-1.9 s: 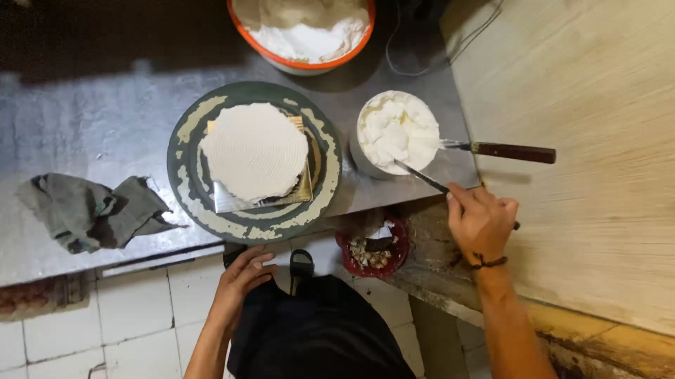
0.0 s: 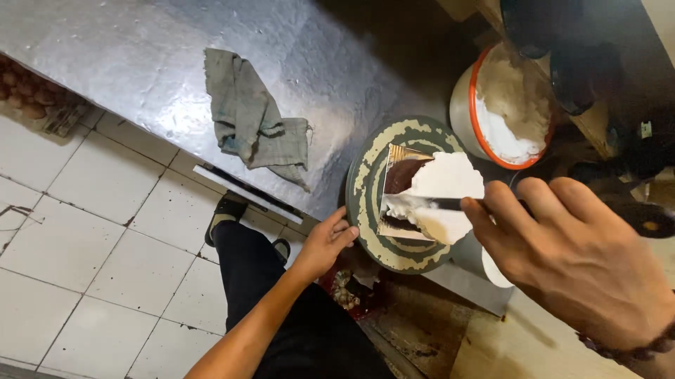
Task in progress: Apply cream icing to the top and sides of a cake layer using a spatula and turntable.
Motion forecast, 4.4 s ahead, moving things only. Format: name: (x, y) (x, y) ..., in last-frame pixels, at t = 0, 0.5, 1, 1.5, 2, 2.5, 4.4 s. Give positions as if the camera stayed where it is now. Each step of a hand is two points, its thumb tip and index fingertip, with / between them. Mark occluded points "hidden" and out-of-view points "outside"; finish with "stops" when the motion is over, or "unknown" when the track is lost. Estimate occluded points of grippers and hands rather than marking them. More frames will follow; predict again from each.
black-handled metal icing spatula: hidden hidden (616, 279) (489, 291) (501, 306) (535, 291) (435, 207)
worn green cake turntable: (412, 195) (410, 191) (400, 185) (400, 182) (399, 176) (402, 178) (406, 190)
white iced cake on gold board: (435, 193) (434, 190) (420, 185) (410, 177) (409, 170) (412, 171) (429, 187)
left hand: (356, 230)/(355, 207) (361, 240)/(364, 227) (346, 231)/(341, 214) (351, 231)/(352, 220) (355, 233)/(354, 229) (356, 235)/(357, 233) (360, 214)/(359, 200)

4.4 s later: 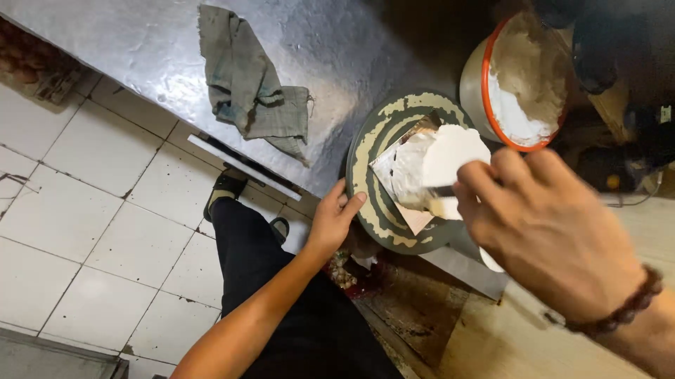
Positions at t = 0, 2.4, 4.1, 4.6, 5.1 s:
black-handled metal icing spatula: (447, 192) (610, 286) (456, 185) (448, 188) (441, 190)
worn green cake turntable: (413, 174) (406, 170) (408, 170) (401, 166) (403, 172)
left hand: (364, 197)/(364, 183) (359, 213)/(354, 207) (358, 183)/(361, 171) stops
right hand: (567, 172)/(552, 144) outside/(671, 297) (558, 200)/(517, 171) unknown

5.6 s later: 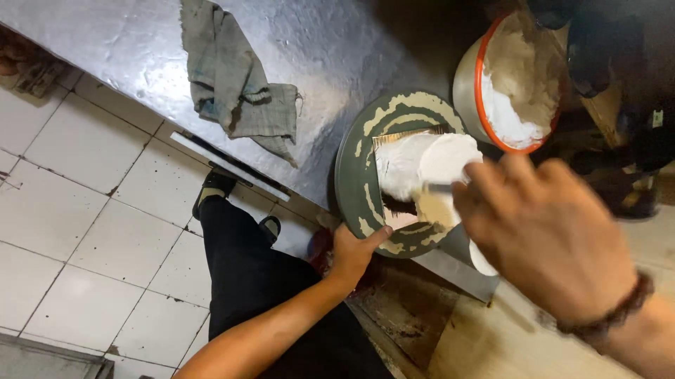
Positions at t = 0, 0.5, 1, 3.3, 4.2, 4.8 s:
black-handled metal icing spatula: (443, 188) (448, 198) hidden (449, 235) (446, 231) (460, 194)
worn green cake turntable: (404, 174) (408, 178) (410, 181) (408, 192) (409, 188) (414, 187)
white iced cake on gold board: (432, 174) (436, 179) (434, 185) (437, 196) (437, 192) (442, 192)
left hand: (389, 230)/(382, 223) (384, 226)/(378, 220) (376, 229)/(371, 221) (369, 211)/(362, 192) (382, 245)/(379, 234) (380, 241)/(380, 232)
right hand: (488, 184)/(476, 153) (587, 135)/(568, 112) unknown

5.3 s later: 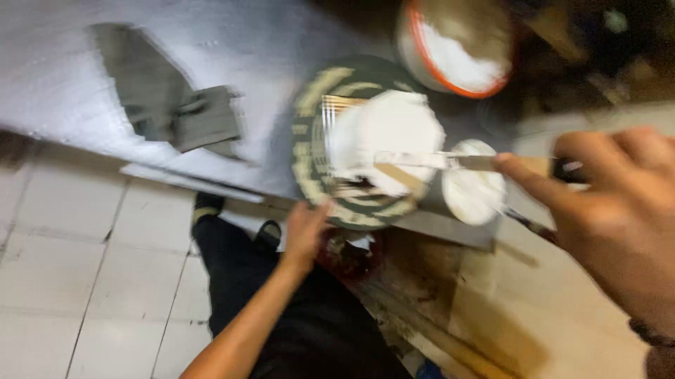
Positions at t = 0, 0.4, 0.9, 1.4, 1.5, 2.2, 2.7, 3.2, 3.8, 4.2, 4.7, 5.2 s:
black-handled metal icing spatula: (480, 163) (506, 255) (502, 255) (398, 171) (380, 151) (372, 120) (363, 122) (367, 117) (367, 153) (361, 157) (367, 150) (370, 170)
worn green cake turntable: (364, 143) (360, 152) (352, 149) (348, 145) (347, 144) (350, 140) (355, 141) (357, 141) (351, 141) (352, 144) (356, 144) (353, 148)
white iced cake on gold board: (388, 142) (378, 154) (371, 148) (380, 141) (377, 141) (379, 138) (383, 142) (382, 141) (379, 136) (378, 141) stops
left hand: (326, 205)/(329, 204) (314, 202)/(321, 199) (310, 211)/(306, 204) (320, 209)/(324, 199) (324, 211)/(328, 199) (332, 214)/(334, 205) (330, 209)/(333, 199) (331, 211)/(334, 200) (317, 202)/(320, 190) (306, 194)/(314, 184) (322, 206)/(329, 195) (310, 197)/(311, 180)
right hand: (591, 170)/(566, 154) (527, 270)/(518, 258) (517, 271)/(513, 257) (484, 157)/(456, 126) (443, 162)/(413, 130) (414, 139)/(409, 115) (405, 142)/(391, 117) (413, 125)/(392, 102) (408, 146)/(386, 121) (410, 160)/(377, 132) (416, 149)/(384, 121) (406, 146)/(376, 121)

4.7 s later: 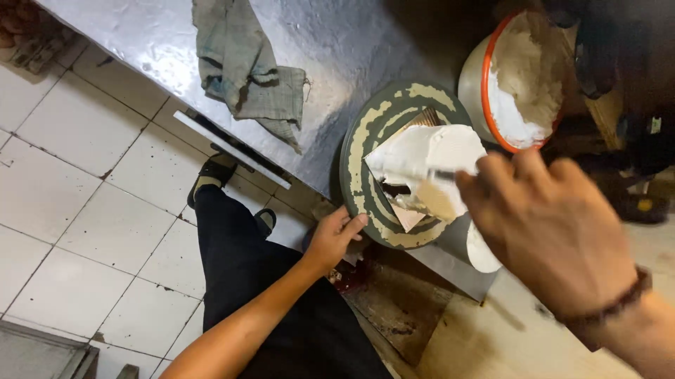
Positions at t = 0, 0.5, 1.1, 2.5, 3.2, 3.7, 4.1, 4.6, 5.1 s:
black-handled metal icing spatula: (447, 176) (448, 196) (457, 159) (446, 191) (447, 193) (449, 196) (452, 196) (470, 232) (483, 256)
worn green cake turntable: (411, 165) (410, 169) (411, 170) (407, 159) (407, 155) (411, 158) (413, 158) (409, 157) (402, 146)
white iced cake on gold board: (437, 168) (437, 170) (436, 174) (438, 157) (437, 157) (439, 159) (441, 157) (442, 157) (428, 144)
left hand: (364, 216)/(369, 206) (357, 204)/(358, 188) (373, 239)/(377, 239) (367, 219)/(368, 208) (361, 199)/(363, 183) (355, 190)/(353, 171) (368, 219)/(370, 206) (363, 212)/(364, 198) (337, 170)/(333, 148)
right hand: (499, 188)/(472, 154) (493, 183)/(467, 152) (514, 177)/(480, 150) (488, 211)/(479, 185) (491, 220)/(473, 184) (489, 221)/(471, 187) (516, 221)/(499, 187) unknown

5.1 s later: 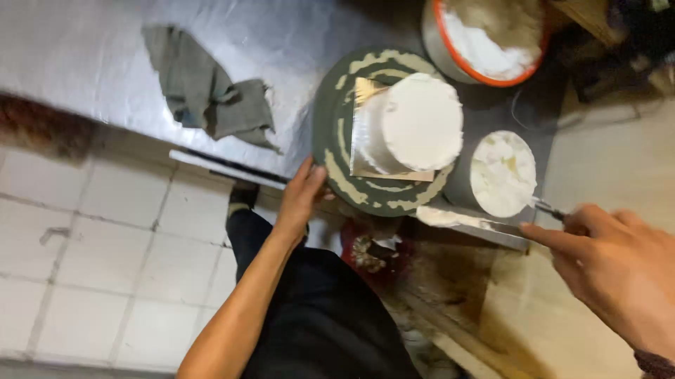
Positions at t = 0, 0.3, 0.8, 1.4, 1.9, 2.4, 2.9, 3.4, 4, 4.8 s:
black-handled metal icing spatula: (501, 227) (511, 244) (512, 303) (477, 235) (458, 223) (450, 222) (446, 221) (439, 221) (438, 217) (434, 218)
worn green cake turntable: (386, 133) (398, 142) (395, 143) (396, 138) (398, 142) (399, 144) (398, 144) stops
left hand: (325, 172)/(322, 151) (306, 161)/(319, 157) (312, 146)/(322, 152) (353, 213)/(350, 212) (329, 177)/(329, 169) (353, 210)/(350, 212) (353, 211)/(352, 219) (349, 210)/(347, 215) (339, 189)/(338, 196) (344, 209)/(344, 215)
right hand: (605, 299)/(613, 267) (501, 276)/(520, 256) (513, 332)/(509, 319) (464, 285)/(483, 261) (450, 277)/(461, 250) (439, 278)/(454, 249) (437, 277)/(451, 247) (430, 277)/(444, 246) (426, 273)/(441, 243) (422, 273)/(436, 243)

